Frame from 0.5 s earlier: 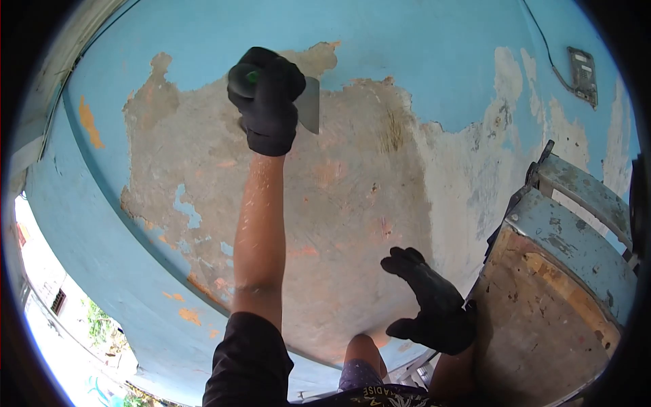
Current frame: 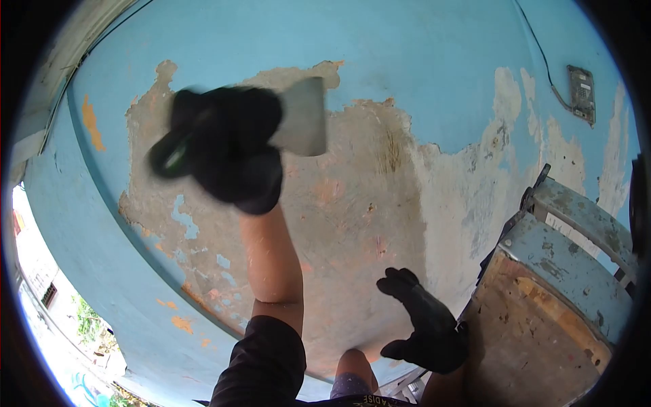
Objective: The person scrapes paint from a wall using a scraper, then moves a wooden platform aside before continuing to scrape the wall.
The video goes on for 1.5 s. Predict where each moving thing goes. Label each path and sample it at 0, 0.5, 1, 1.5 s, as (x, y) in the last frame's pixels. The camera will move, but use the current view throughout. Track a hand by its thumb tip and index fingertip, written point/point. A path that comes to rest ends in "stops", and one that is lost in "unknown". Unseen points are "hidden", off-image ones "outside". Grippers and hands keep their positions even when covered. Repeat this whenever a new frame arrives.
metal paint scraper with green and black handle: (295, 118) (263, 84) (316, 84) (314, 80)
left hand: (208, 124)/(226, 127) (212, 42)/(220, 59) (279, 15)/(278, 42) (290, 11)/(291, 33)

